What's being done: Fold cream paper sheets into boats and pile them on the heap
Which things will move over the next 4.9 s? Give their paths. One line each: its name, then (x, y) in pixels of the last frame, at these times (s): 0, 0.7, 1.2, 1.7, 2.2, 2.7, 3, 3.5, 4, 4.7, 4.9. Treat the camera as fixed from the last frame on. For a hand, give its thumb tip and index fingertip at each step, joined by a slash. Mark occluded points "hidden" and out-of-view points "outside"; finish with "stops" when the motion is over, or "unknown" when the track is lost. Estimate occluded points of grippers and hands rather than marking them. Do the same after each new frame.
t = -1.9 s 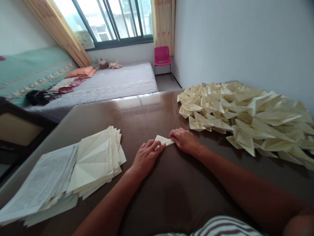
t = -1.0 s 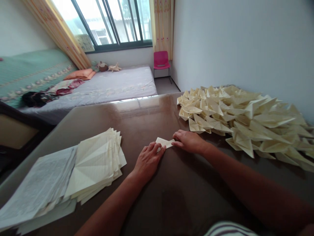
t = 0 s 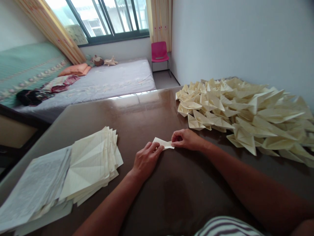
folded cream paper: (163, 143) (163, 144) (162, 144) (162, 147) (162, 146) (158, 145) (157, 145) (147, 152) (149, 153) stops
left hand: (161, 152)/(163, 148) (158, 148)/(161, 141) (158, 148)/(158, 135) (158, 149)/(160, 136) (158, 148)/(161, 137) (169, 163)/(168, 151) (168, 163)/(168, 151) (139, 151)/(143, 151) (145, 153)/(145, 151) (146, 154)/(146, 150) (146, 155)/(148, 151)
right hand: (172, 145)/(173, 144) (172, 142)/(171, 140) (171, 143)/(170, 143) (171, 146)/(170, 144) (173, 145)/(172, 147) (172, 146)/(174, 148) (171, 149)/(172, 152) (153, 154)/(150, 150) (156, 153)/(154, 153) stops

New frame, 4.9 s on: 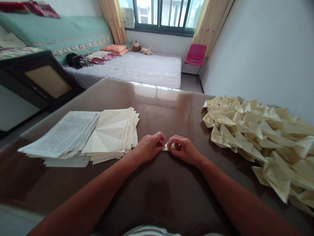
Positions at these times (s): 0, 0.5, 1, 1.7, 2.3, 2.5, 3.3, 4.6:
folded cream paper: (166, 147) (168, 145) (168, 148) (168, 147) (174, 146) (174, 145) (171, 144) (174, 142)
left hand: (162, 147)/(165, 144) (162, 147)/(165, 144) (163, 148)/(165, 144) (164, 145)/(165, 147) (164, 146)/(162, 147) (163, 145)/(162, 145) (164, 144)/(165, 144) (174, 145)/(176, 140)
right hand: (172, 150)/(169, 149) (169, 147)/(167, 142) (168, 148)/(168, 144) (171, 144)/(171, 143) (185, 130)/(184, 125) (182, 133)/(178, 130) (174, 155)/(174, 147) (176, 146)/(177, 145)

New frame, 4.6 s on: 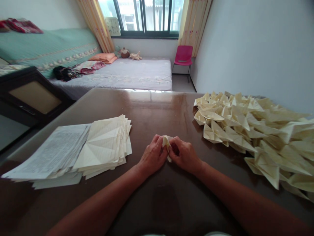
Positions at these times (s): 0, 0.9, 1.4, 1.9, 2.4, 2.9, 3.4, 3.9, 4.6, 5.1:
folded cream paper: (166, 145) (168, 152) (169, 150) (169, 150) (172, 152) (174, 152) (171, 150) (172, 152) (169, 150) (169, 150)
left hand: (167, 148)/(168, 143) (163, 150)/(166, 143) (161, 150)/(165, 147) (163, 152)/(164, 152) (166, 158)/(169, 155) (167, 158)/(171, 156) (168, 156)/(169, 152) (168, 153)/(174, 144) (166, 154)/(170, 151) (168, 157)/(170, 155)
right hand: (169, 149)/(170, 148) (171, 148)/(172, 146) (175, 150)/(173, 146) (178, 150)/(177, 151) (171, 144)/(170, 143) (171, 144)/(171, 144) (174, 147)/(174, 147) (175, 150)/(174, 152) (171, 154)/(170, 151) (171, 152)/(168, 149)

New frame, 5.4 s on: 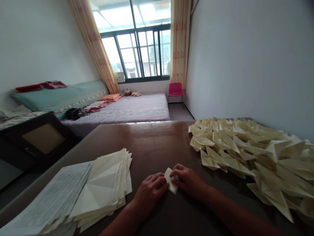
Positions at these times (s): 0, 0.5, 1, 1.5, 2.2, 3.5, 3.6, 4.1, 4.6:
left hand: (168, 191)/(171, 187) (168, 191)/(171, 187) (167, 189)/(171, 185) (166, 188)/(167, 187) (166, 178)/(169, 174) (167, 186)/(172, 178) (166, 187)/(171, 178) (166, 185)/(171, 181) (166, 180)/(167, 170)
right hand: (174, 182)/(170, 180) (176, 180)/(174, 178) (178, 184)/(175, 183) (180, 189)/(177, 187) (177, 173)/(174, 175) (178, 184)/(171, 176) (180, 184)/(172, 175) (181, 176)/(181, 176) (174, 176)/(174, 173)

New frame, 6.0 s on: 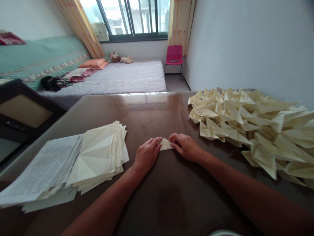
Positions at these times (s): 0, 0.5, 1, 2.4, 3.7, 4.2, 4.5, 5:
folded cream paper: (166, 145) (165, 144) (165, 145) (166, 142) (162, 150) (164, 155) (166, 153) (164, 153)
left hand: (161, 145)/(162, 140) (161, 151)/(162, 149) (161, 156)/(162, 147) (158, 149)/(158, 136) (162, 151)/(162, 140) (161, 155)/(166, 145) (159, 153)/(161, 152) (158, 152)/(162, 151)
right hand: (172, 144)/(171, 142) (171, 146)/(168, 146) (177, 153)/(169, 144) (170, 146)/(168, 141) (161, 157)/(159, 148) (167, 154)/(162, 148) (170, 152)/(167, 145) (168, 154)/(164, 148)

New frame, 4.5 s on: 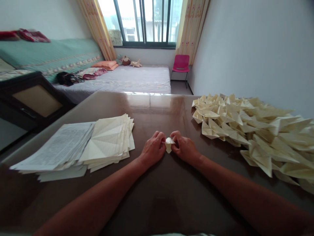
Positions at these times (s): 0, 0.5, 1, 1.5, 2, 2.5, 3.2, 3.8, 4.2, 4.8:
left hand: (163, 144)/(165, 143) (162, 142)/(165, 142) (166, 145)/(167, 142) (166, 144)/(168, 144) (162, 152)/(172, 145) (164, 154)/(170, 147) (167, 155)/(171, 149) (168, 151)/(168, 145) (167, 143)/(166, 142) (164, 141)/(164, 140)
right hand: (173, 145)/(170, 138) (171, 145)/(168, 140) (168, 144)/(170, 138) (172, 140)/(171, 140) (177, 150)/(169, 147) (173, 146)/(167, 139) (175, 149)/(168, 141) (171, 146)/(171, 141) (171, 143)/(170, 141) (173, 142)/(174, 143)

